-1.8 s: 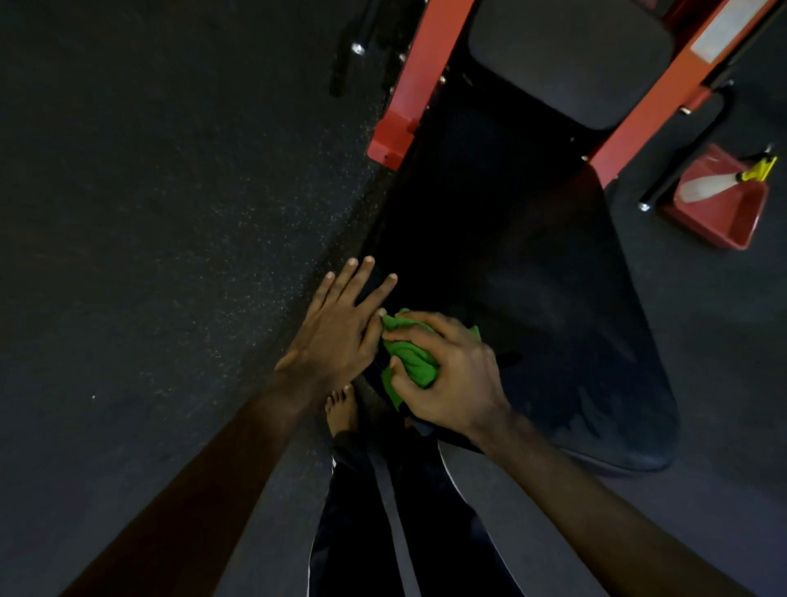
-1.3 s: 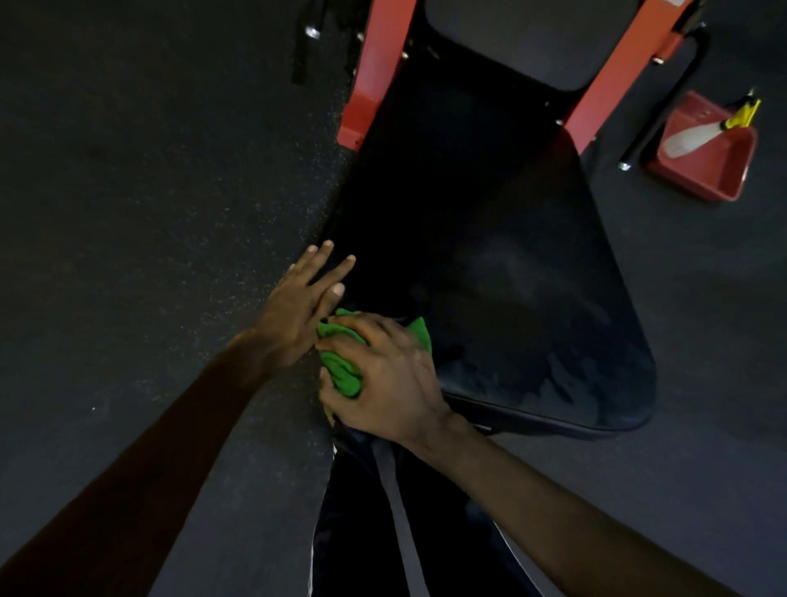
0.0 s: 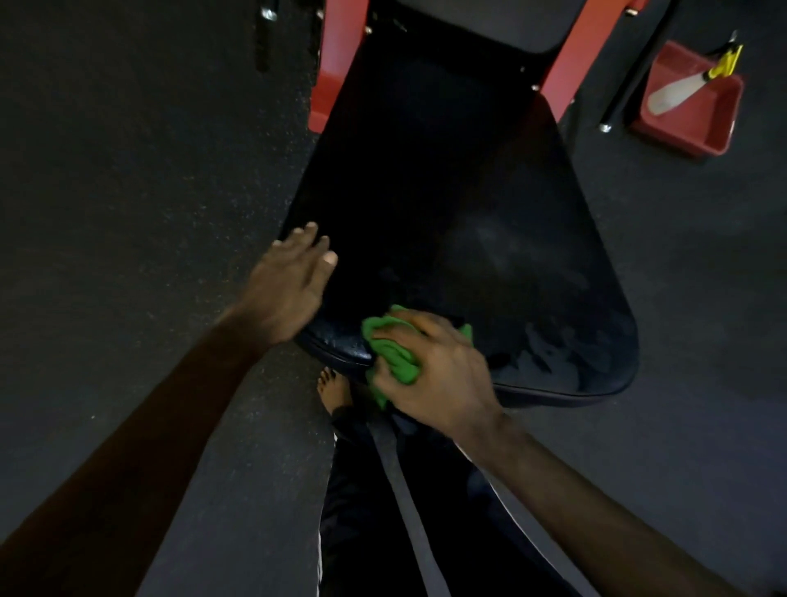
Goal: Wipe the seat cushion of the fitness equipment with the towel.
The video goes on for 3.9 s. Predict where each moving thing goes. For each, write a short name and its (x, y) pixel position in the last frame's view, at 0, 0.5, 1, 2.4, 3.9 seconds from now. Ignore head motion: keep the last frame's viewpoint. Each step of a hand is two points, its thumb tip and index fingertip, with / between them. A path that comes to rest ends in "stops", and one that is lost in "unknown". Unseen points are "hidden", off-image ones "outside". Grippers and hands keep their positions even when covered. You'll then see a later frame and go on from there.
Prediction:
green towel: (400, 348) (424, 329) (462, 310) (544, 273) (525, 258)
left hand: (327, 251)/(321, 235) (375, 304)/(362, 265) (385, 339)/(369, 297) (499, 339)/(476, 304) (495, 340)/(463, 299)
right hand: (383, 366)/(378, 333) (423, 334)/(419, 310) (450, 318)/(446, 292) (530, 269)/(531, 257) (528, 261)/(528, 245)

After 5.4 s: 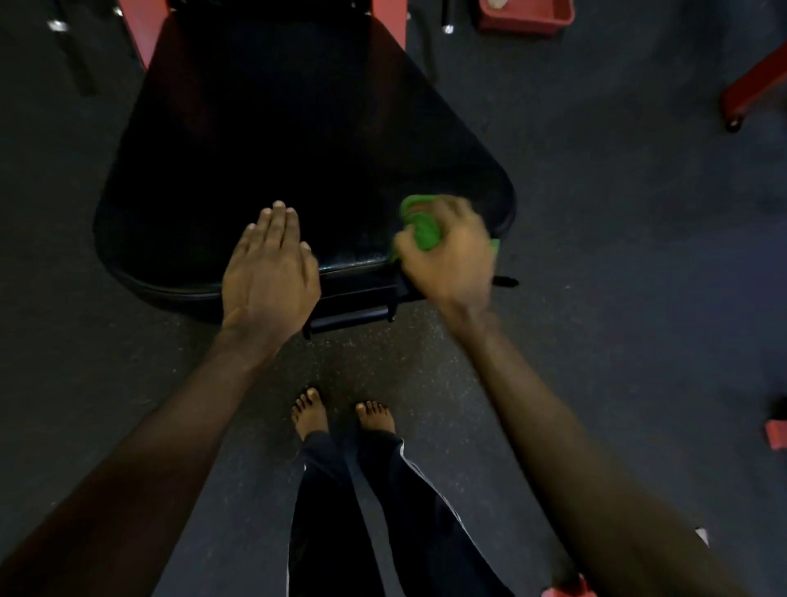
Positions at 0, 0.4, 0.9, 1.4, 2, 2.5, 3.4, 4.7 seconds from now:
green towel: (428, 228) (454, 245) (348, 272) (293, 289) (225, 299) (210, 294) (129, 271) (107, 230)
left hand: (303, 247)/(283, 212) (301, 247)/(279, 213) (270, 260)/(256, 222) (171, 265)/(171, 218) (129, 263)/(136, 214) (126, 259)/(150, 215) (95, 216)/(127, 178) (95, 181)/(132, 135)
right hand: (402, 229)/(417, 205) (436, 256)/(443, 223) (322, 282)/(328, 252) (265, 288)/(274, 263) (188, 294)/(203, 270) (160, 307)/(199, 266) (78, 268)/(122, 247) (72, 221)/(114, 194)

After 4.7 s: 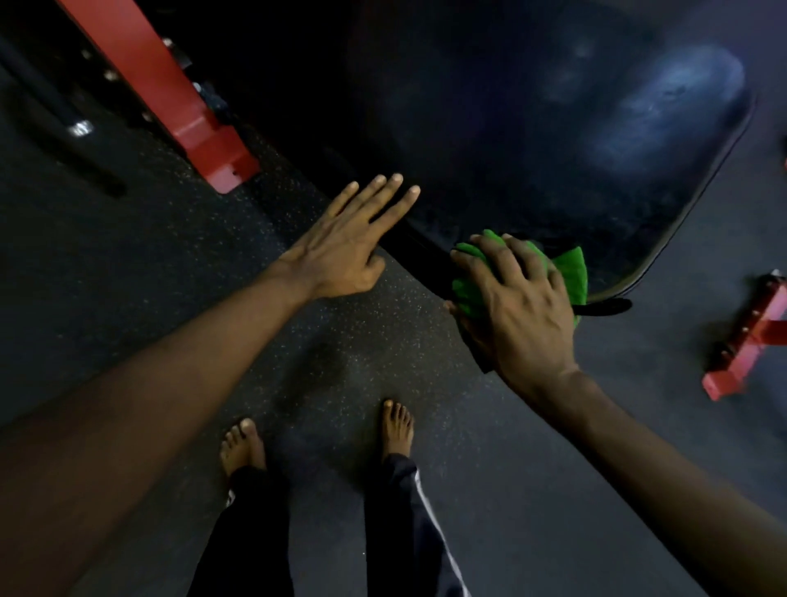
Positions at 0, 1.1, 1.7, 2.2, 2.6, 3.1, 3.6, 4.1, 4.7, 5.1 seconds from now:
green towel: (507, 281) (435, 220) (360, 176) (340, 163) (313, 139) (281, 112) (259, 88) (249, 77) (293, 139) (284, 135)
left hand: (371, 257)/(406, 186) (328, 192)/(335, 118) (317, 174)/(324, 113) (285, 142)/(281, 80) unknown
right hand: (448, 296)/(465, 248) (371, 221)/(401, 179) (300, 174)/(326, 138) (276, 155)/(299, 129) unknown

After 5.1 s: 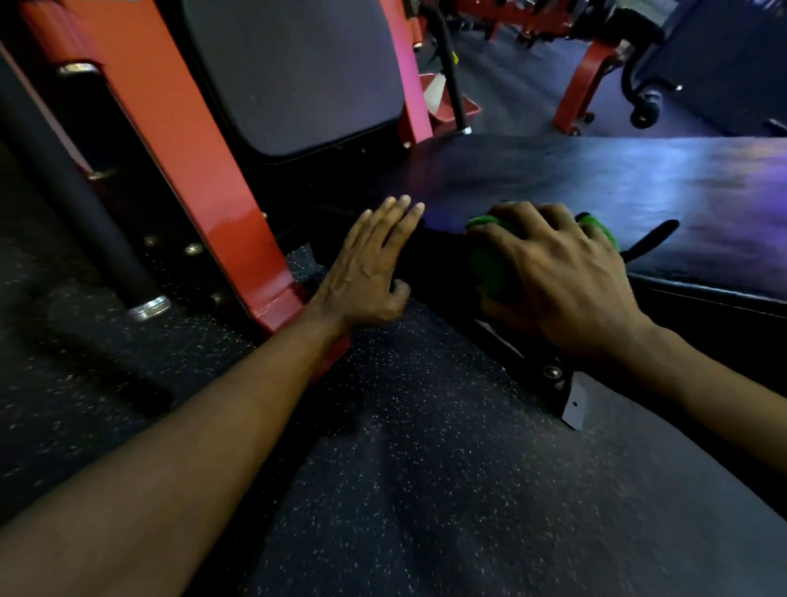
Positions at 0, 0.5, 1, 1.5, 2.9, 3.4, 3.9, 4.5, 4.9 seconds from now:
green towel: (523, 256) (456, 219) (578, 259) (694, 289) outside outside outside outside outside
left hand: (399, 286)/(414, 206) (353, 289)/(371, 214) (386, 257)/(370, 213) (512, 231)/(512, 199) (752, 258)/(731, 224) outside outside outside outside
right hand: (480, 274)/(481, 225) (407, 247)/(409, 197) (537, 278)/(547, 216) (649, 316)/(653, 247) outside outside outside outside outside

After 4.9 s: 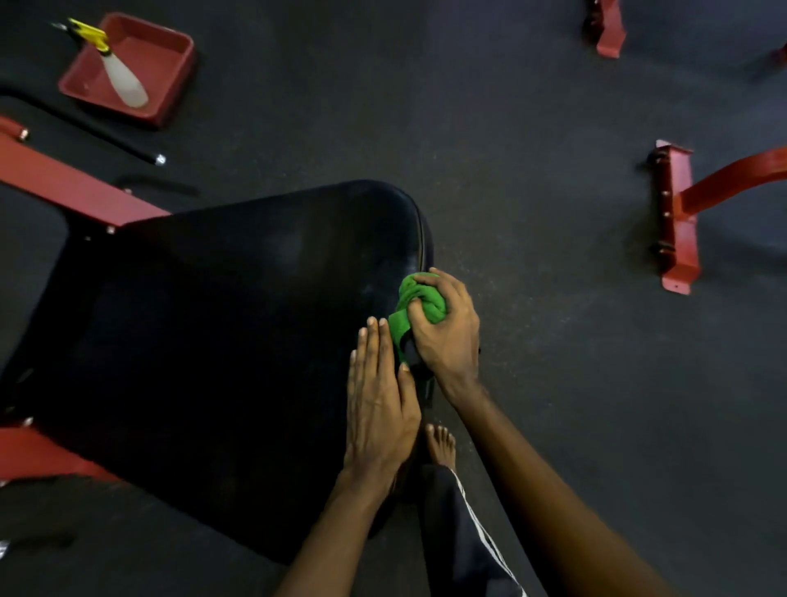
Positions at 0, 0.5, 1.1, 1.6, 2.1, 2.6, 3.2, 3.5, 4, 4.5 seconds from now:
green towel: (417, 310) (416, 218) (391, 190) (361, 181) (327, 184) (335, 189) (299, 198) (263, 204) (225, 211) (225, 213)
left hand: (402, 363)/(380, 318) (420, 305)/(382, 273) (400, 245)/(360, 238) (373, 192)/(336, 206) (367, 206)/(335, 214) (348, 203)/(321, 215) (316, 187)/(287, 210) (307, 189)/(277, 214) (287, 182)/(261, 214) (254, 196)/(225, 215)
right hand: (414, 300)/(416, 278) (409, 198)/(403, 184) (377, 215)/(370, 179) (346, 173)/(332, 168) (303, 180)/(293, 178) (307, 180)/(293, 179) (269, 186)/(262, 192) (242, 192)/(235, 198) (199, 198)/(198, 201) (202, 201)/(198, 205)

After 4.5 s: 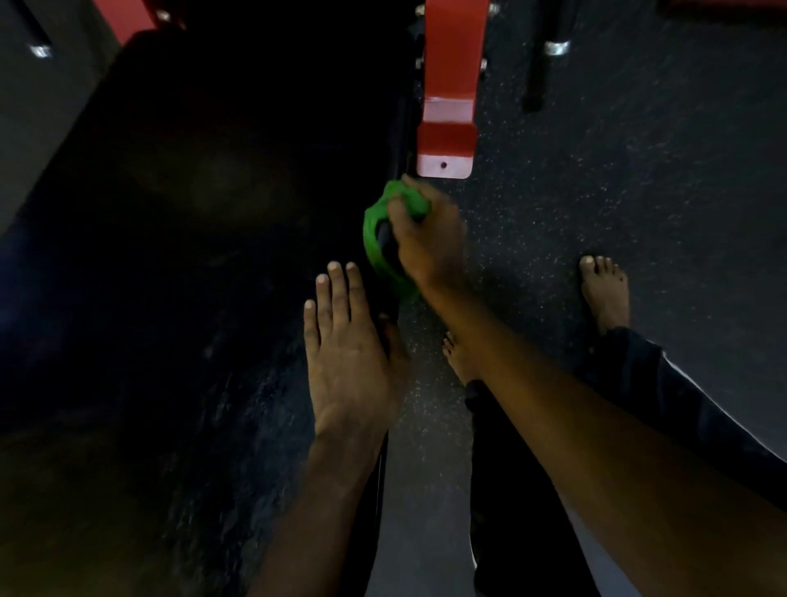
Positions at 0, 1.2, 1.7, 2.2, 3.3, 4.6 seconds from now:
green towel: (389, 234) (403, 166) (406, 156) (409, 120) outside hidden
left hand: (377, 314)/(342, 263) (409, 245)/(369, 175) (411, 224)/(370, 154) (413, 158)/(374, 91) outside unknown
right hand: (394, 196)/(402, 180) (411, 125)/(411, 116) (418, 115)/(418, 107) (418, 83)/(417, 89) outside unknown

